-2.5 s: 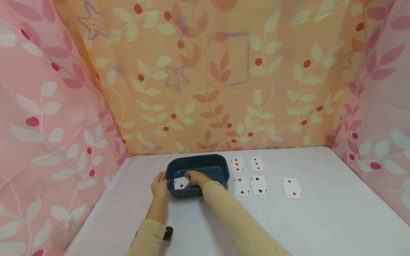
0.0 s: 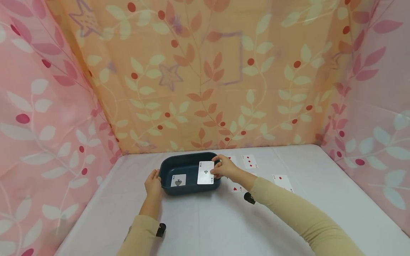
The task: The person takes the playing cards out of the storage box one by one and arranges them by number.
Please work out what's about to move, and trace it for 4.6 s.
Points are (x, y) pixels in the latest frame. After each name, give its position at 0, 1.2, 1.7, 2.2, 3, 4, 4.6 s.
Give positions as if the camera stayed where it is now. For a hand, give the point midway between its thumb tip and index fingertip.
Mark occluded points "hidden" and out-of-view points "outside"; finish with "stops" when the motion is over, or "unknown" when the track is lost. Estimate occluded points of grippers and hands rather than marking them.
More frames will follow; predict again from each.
ace of clubs playing card: (206, 172) (237, 197) (240, 205) (240, 206) (240, 207) hidden hidden
right hand: (210, 167) (240, 191) (243, 199) (244, 200) (213, 173) (180, 176) (181, 179)

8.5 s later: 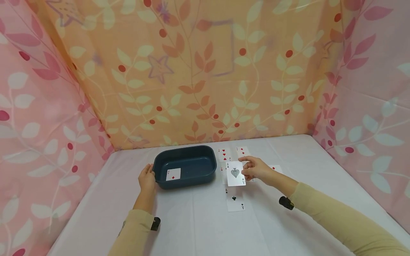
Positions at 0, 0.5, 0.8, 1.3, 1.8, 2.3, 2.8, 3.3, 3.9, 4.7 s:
ace of spades playing card: (235, 173) (242, 177) (246, 180) (252, 185) (258, 193) (259, 195) (260, 196) (260, 197) hidden hidden
right hand: (240, 167) (247, 171) (251, 174) (256, 179) (261, 186) (262, 190) (262, 191) (243, 174) (213, 164) (191, 162)

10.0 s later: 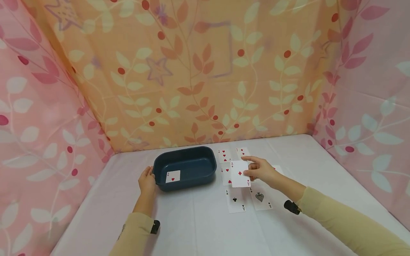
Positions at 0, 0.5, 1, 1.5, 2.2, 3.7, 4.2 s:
ace of diamonds playing card: (240, 174) (249, 178) (257, 182) (266, 187) (281, 194) (286, 198) (286, 198)
right hand: (242, 166) (252, 171) (258, 175) (268, 180) (282, 187) (286, 185) (242, 166)

